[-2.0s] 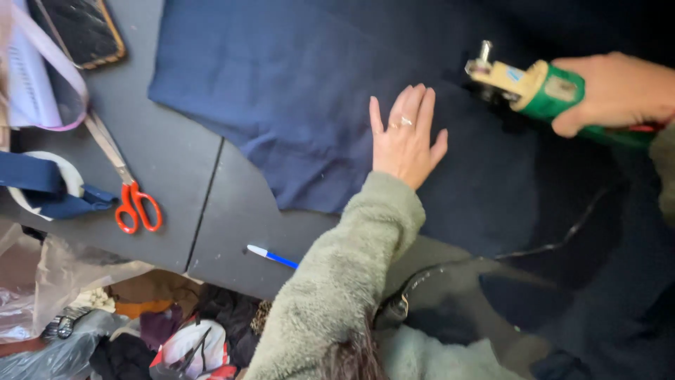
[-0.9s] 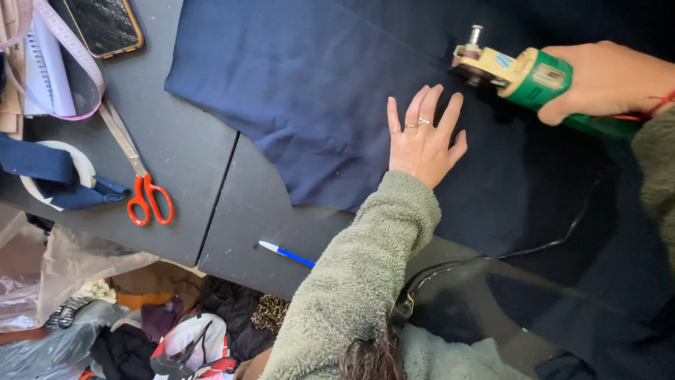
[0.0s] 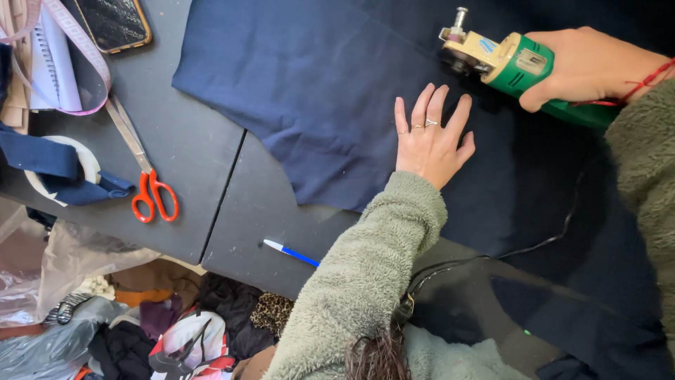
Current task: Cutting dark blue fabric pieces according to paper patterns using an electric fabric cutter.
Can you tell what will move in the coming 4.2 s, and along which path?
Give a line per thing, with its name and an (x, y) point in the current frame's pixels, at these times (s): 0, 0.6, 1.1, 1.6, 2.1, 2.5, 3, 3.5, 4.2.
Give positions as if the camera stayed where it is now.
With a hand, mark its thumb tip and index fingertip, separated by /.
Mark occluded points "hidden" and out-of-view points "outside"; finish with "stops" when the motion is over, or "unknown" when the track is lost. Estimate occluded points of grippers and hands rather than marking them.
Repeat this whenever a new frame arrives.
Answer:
green electric fabric cutter: (517, 65) (499, 52) (546, 65) (511, 45) (520, 51) (495, 42) (592, 109) (663, 343) (503, 289)
left hand: (466, 131)/(464, 96) (421, 85)/(413, 64) (414, 81)/(376, 36) (416, 78)/(378, 33) (414, 77)/(375, 32) (413, 80)/(373, 35) (409, 69)/(364, 17) (480, 117)/(479, 55) (485, 359)/(468, 280)
right hand: (536, 107)/(530, 74) (523, 92)/(514, 63) (572, 111)/(563, 79) (533, 89)/(520, 54) (539, 96)/(528, 59) (517, 88)/(507, 53) (613, 166)/(613, 111) (636, 378)/(630, 308) (465, 325)/(500, 282)

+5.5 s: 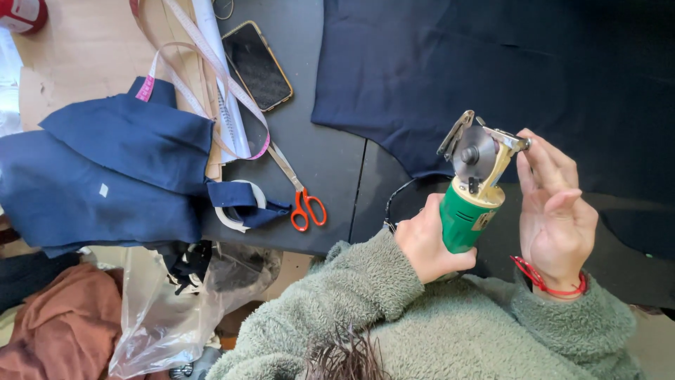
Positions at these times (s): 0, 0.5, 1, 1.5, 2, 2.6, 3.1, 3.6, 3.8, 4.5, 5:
green electric fabric cutter: (471, 203) (469, 202) (467, 201) (467, 202) (467, 201) (467, 197) (556, 91) (561, 48) (544, 64) (535, 73) (511, 63)
left hand: (468, 252)/(446, 200) (467, 251)/(445, 200) (464, 249)/(443, 200) (465, 249)/(443, 200) (466, 249)/(442, 201) (476, 259)/(448, 203) (433, 121)/(439, 106) (454, 95)/(452, 61) (444, 90)/(450, 61) (454, 98)/(464, 70) (457, 102)/(466, 72)
right hand: (572, 190)/(530, 145) (565, 187)/(528, 144) (555, 187)/(525, 147) (552, 185)/(525, 143) (554, 183)/(524, 142) (425, 237)/(441, 188) (563, 133)/(582, 96) (595, 77)/(567, 49) (585, 82)/(565, 65) (569, 95)/(553, 70) (540, 86)/(520, 60)

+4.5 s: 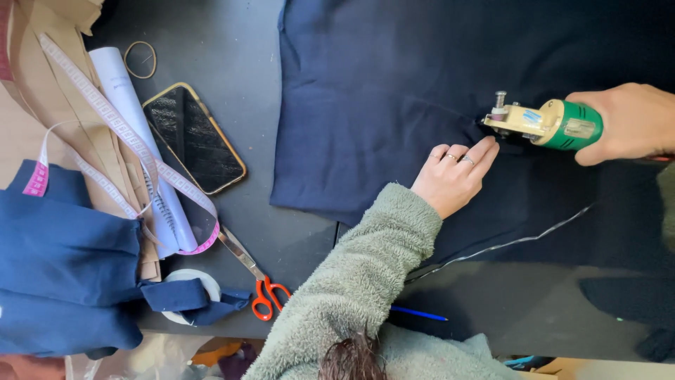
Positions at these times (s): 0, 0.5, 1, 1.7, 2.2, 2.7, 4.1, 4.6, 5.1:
green electric fabric cutter: (559, 123) (541, 117) (507, 109) (463, 93) (415, 80) (367, 61) (653, 239) hidden hidden
long dark blue cut fabric piece: (501, 195) (501, 195) (501, 195) (501, 195) (501, 195) (399, 156) (448, 285) outside outside
dark blue fabric piece with white sticker: (58, 306) (58, 306) (58, 306) (58, 306) (58, 306) (58, 306) (58, 306) (58, 306) outside
left hand: (475, 163)/(495, 138) (477, 167)/(496, 141) (481, 171)/(499, 144) (488, 185)/(506, 153) (488, 186)/(503, 155) (498, 177)/(492, 173) outside/(6, 289) (202, 281)/(177, 260) (17, 299)/(52, 284)
right hand: (591, 162)/(578, 124) (568, 156)/(550, 114) (532, 148)/(512, 104) (484, 130)/(476, 100) (438, 117)/(438, 94) (389, 101)/(389, 75) (633, 251)/(646, 276) unknown

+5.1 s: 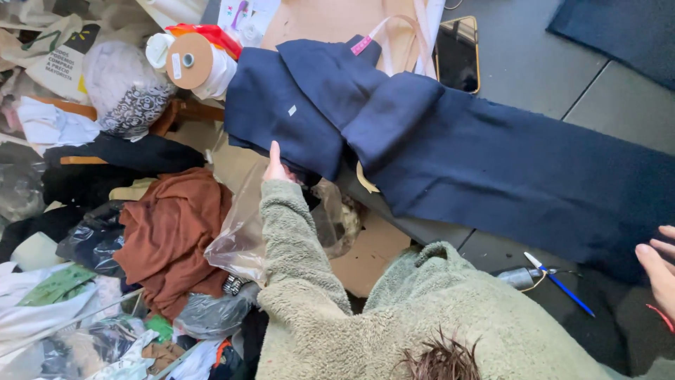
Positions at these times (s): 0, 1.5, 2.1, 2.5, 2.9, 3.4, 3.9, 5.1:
long dark blue cut fabric piece: (517, 169) (517, 169) (517, 169) (517, 169) (517, 169) (517, 169) (517, 169) (604, 218)
dark blue fabric piece with white sticker: (283, 118) (237, 67) (628, 247) (617, 216) outside (563, 162) (473, 168) (473, 184)
left hand: (272, 146)/(283, 151) (176, 63)/(189, 46) (566, 329)/(616, 326) (589, 180)/(594, 156) (609, 229)/(607, 224) (337, 108)/(367, 86) (329, 126)/(314, 127) (344, 144)/(342, 141)
right hand: (646, 248)/(666, 228) (596, 244)/(607, 215) (657, 206)/(582, 174) (602, 275)/(637, 185) outside outside (567, 249)/(572, 215) unknown

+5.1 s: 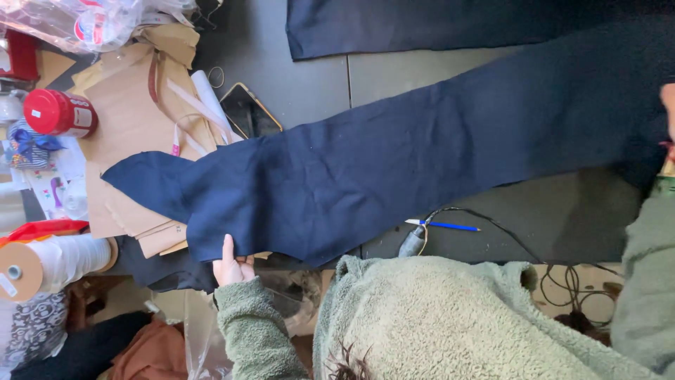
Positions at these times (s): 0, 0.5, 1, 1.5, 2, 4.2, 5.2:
long dark blue cut fabric piece: (422, 158) (427, 157) (411, 167) (375, 180) (385, 185) (437, 160) (131, 231)
dark blue fabric piece with white sticker: (348, 185) (352, 181) (364, 181) (362, 183) (356, 188) (442, 153) (134, 228)
left hand: (223, 241)/(222, 239) (226, 246)/(234, 253) (261, 239)/(260, 236) (252, 235)/(254, 237) (247, 229)/(240, 230) (396, 166)/(387, 161) (127, 284)/(127, 264)

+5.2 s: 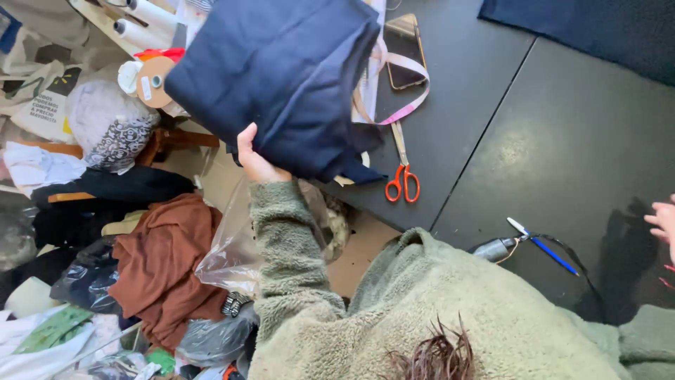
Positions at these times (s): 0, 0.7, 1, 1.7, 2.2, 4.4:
green electric fabric cutter: hidden hidden hidden outside (669, 264) outside
large dark blue fabric sheet: (596, 26) (596, 26) (596, 26) (596, 26) outside outside
long dark blue cut fabric piece: (280, 84) (297, 74) (297, 74) (297, 74) (297, 74) hidden
dark blue fabric piece with white sticker: (280, 84) (297, 74) (297, 74) (297, 74) (297, 74) hidden
left hand: (251, 129)/(256, 113) (357, 174)/(353, 167) (356, 173)/(361, 165) (479, 52)/(480, 53) outside unknown
right hand: (660, 213)/(669, 193) (576, 259)/(587, 256) (581, 258)/(586, 254) outside (640, 289)/outside outside

